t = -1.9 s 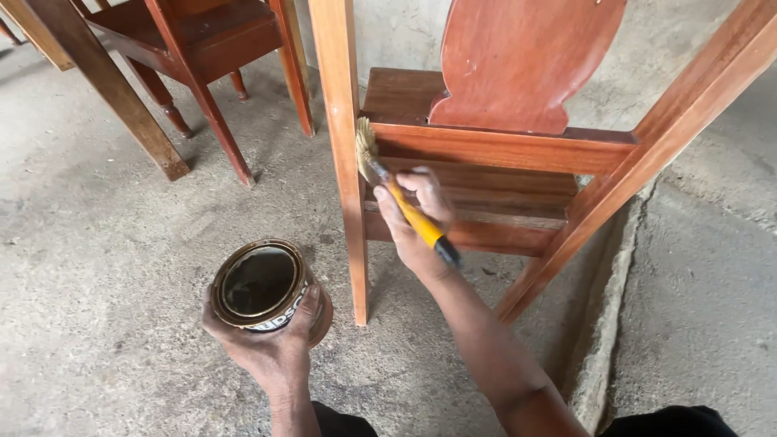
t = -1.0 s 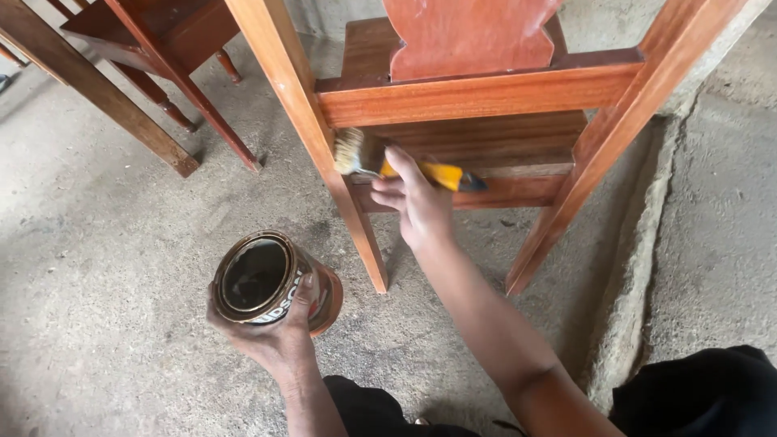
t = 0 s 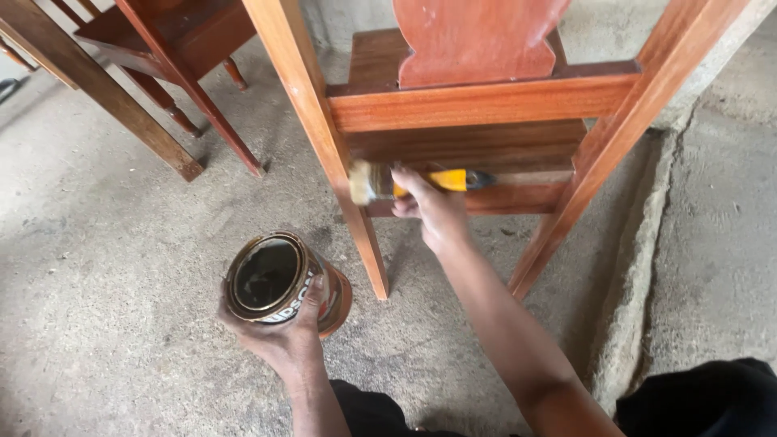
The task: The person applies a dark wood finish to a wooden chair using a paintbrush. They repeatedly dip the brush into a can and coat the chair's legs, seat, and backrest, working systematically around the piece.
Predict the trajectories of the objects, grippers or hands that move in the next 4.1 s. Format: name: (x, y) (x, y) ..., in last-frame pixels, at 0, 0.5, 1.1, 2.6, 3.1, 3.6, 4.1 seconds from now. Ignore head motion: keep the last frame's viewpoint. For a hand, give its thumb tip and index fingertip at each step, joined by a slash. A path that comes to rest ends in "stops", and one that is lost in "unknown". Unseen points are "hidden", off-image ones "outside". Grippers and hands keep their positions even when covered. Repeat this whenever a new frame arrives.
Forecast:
open can of wood finish: (287, 285) (286, 285) (294, 275) (313, 282) (313, 281) (310, 283) (303, 284)
yellow-handled paintbrush: (419, 182) (413, 82) (383, 24) outside outside outside (360, 41)
left hand: (320, 281)/(232, 282) (321, 281)/(231, 282) (338, 273)/(250, 272) (345, 273)/(261, 274) (344, 271)/(263, 272) (340, 275)/(261, 276) (334, 277)/(253, 277)
right hand: (399, 174)/(403, 175) (367, 64)/(383, 48) (369, 53)/(395, 49) outside outside outside (315, 39)/(324, 31)

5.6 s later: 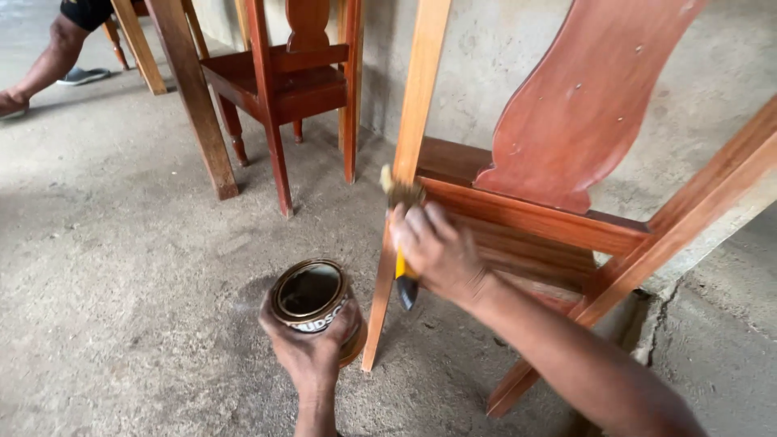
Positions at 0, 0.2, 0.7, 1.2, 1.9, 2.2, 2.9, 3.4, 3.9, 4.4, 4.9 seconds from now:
open can of wood finish: (316, 306) (312, 303) (312, 301) (312, 300) (315, 294) (316, 295) (269, 297) (277, 290) (281, 291) (288, 294) (297, 299)
yellow-handled paintbrush: (402, 237) (400, 252) (401, 276) (438, 261) (443, 264) (436, 264) (422, 253) (394, 313) (386, 325) (426, 277) (433, 293)
left hand: (348, 308)/(271, 292) (345, 301)/(268, 288) (346, 302)/(268, 287) (346, 299)/(264, 286) (347, 295)/(270, 281) (349, 296)/(268, 283) (303, 293)/(221, 289) (311, 287)/(229, 284) (312, 290)/(234, 281) (319, 292)/(239, 283) (327, 297)/(250, 285)
right hand: (398, 227)/(400, 210) (398, 251)/(395, 237) (393, 273)/(395, 261) (414, 257)/(424, 251) (425, 252)/(429, 249) (423, 251)/(427, 253) (409, 237)/(419, 235) (378, 297)/(378, 288) (380, 319)/(384, 309) (413, 272)/(425, 270) (422, 285)/(431, 279)

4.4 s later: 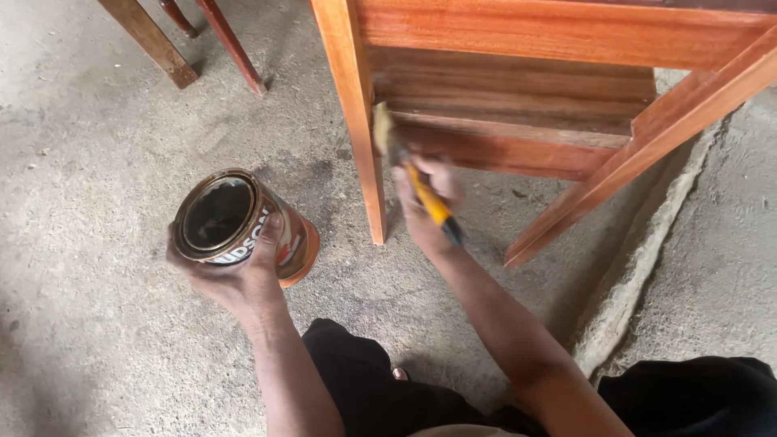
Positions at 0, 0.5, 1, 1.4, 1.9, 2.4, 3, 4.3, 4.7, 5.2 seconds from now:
open can of wood finish: (240, 226) (253, 231) (245, 231) (242, 229) (236, 229) (237, 238) (247, 241) (243, 244) (241, 245) (252, 236)
yellow-handled paintbrush: (415, 176) (427, 193) (535, 218) (429, 191) (429, 206) (554, 214) (573, 239) (644, 120) (645, 125) (588, 207)
left hand: (275, 220)/(178, 221) (287, 225)/(191, 223) (284, 228)/(191, 226) (287, 227)/(193, 224) (281, 222)/(186, 223) (279, 243)/(192, 239) (290, 251)/(202, 238) (298, 268)/(205, 258) (299, 268)/(203, 260) (304, 252)/(215, 237)
right hand: (399, 170)/(412, 167) (412, 184)/(423, 176) (534, 206)/(540, 205) (423, 189)/(427, 182) (434, 195)/(436, 194) (541, 198)/(555, 204) (577, 214)/(578, 228) (610, 136)/(625, 135) (607, 150)/(633, 131) (612, 214)/(606, 217)

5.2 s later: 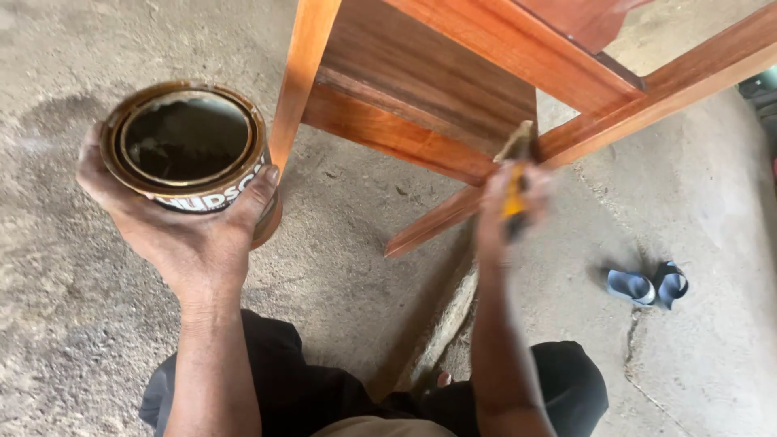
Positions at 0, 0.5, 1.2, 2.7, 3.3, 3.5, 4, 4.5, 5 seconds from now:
open can of wood finish: (191, 155) (215, 155) (230, 166) (204, 167) (203, 164) (201, 157) (198, 144) (207, 147) (207, 146)
yellow-handled paintbrush: (516, 180) (503, 197) (471, 205) (404, 72) (493, 158) (459, 204) (454, 207) (470, 229) (450, 217)
left hand: (266, 186)/(121, 147) (271, 178)/(149, 141) (285, 176)/(147, 133) (263, 172)/(120, 146) (259, 170)/(105, 146) (255, 171)/(106, 139) (265, 162)/(94, 121) (263, 171)/(138, 131) (262, 176)/(139, 127)
right hand: (535, 185)/(527, 188) (503, 179)/(512, 183) (472, 185)/(484, 191) (380, 63)/(386, 72) (489, 138)/(492, 140) (460, 180)/(470, 191) (452, 187)/(463, 191) (468, 206)/(479, 211) (467, 191)/(469, 189)

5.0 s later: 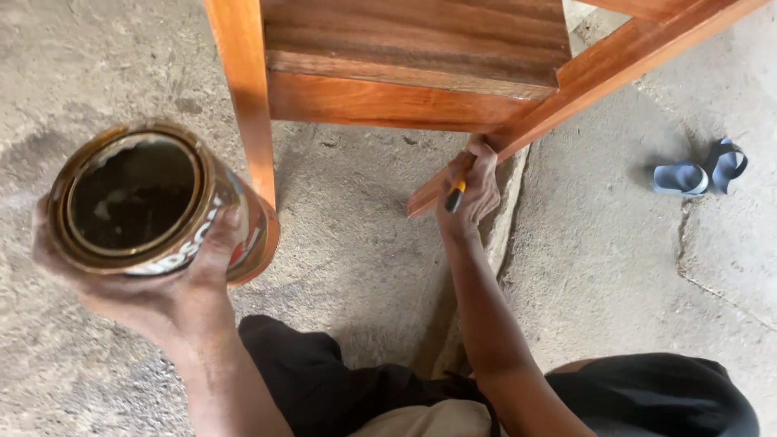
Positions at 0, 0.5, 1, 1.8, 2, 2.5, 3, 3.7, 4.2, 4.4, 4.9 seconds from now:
open can of wood finish: (155, 210) (155, 197) (156, 208) (66, 277) (59, 278) (76, 271) (139, 254) (288, 236) (295, 238) (286, 230) (291, 223)
yellow-handled paintbrush: (459, 185) (463, 197) (420, 197) (334, 168) (327, 163) (339, 173) (350, 186) (357, 205) (297, 216) (308, 221) (354, 192)
left hand: (232, 224)/(66, 213) (244, 216)/(81, 205) (216, 225)/(51, 219) (113, 266)/outside (111, 267)/outside (121, 261)/outside (200, 263)/(52, 221) (316, 275)/(274, 192) (326, 280)/(277, 173) (320, 274)/(272, 180) (318, 240)/(284, 181)
right hand: (471, 151)/(473, 148) (477, 159)/(481, 157) (403, 192)/(412, 187) (323, 154)/(302, 159) (320, 151)/(313, 154) (318, 158)/(324, 159) (332, 177)/(325, 183) (332, 212)/(336, 204) (297, 232)/(286, 209) (300, 238)/(297, 220) (330, 212)/(329, 205)

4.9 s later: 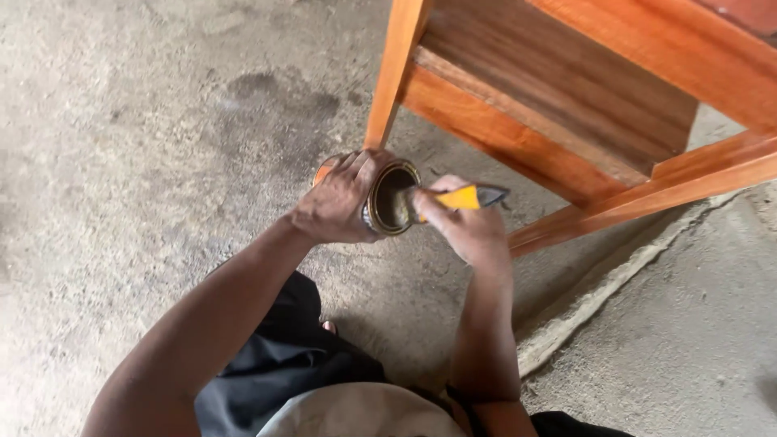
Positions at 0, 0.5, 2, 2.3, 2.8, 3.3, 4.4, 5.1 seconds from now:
open can of wood finish: (381, 194) (381, 192) (269, 139) (263, 138) (270, 136) (276, 135) (260, 136) (258, 132)
yellow-handled paintbrush: (446, 200) (460, 200) (411, 218) (428, 193) (409, 218) (409, 215) (369, 233) (425, 177)
left hand: (395, 222)/(393, 158) (393, 228)/(395, 149) (299, 160)/(233, 95) (292, 160)/(226, 99) (297, 164)/(232, 100) (301, 162)/(237, 99) (299, 151)/(221, 98) (296, 153)/(220, 97)
right hand: (416, 205)/(419, 200) (442, 194)/(447, 195) (409, 208)/(408, 211) (429, 189)/(426, 189) (405, 210)/(408, 211) (399, 204)/(402, 205) (369, 228)/(371, 218) (409, 172)/(416, 164)

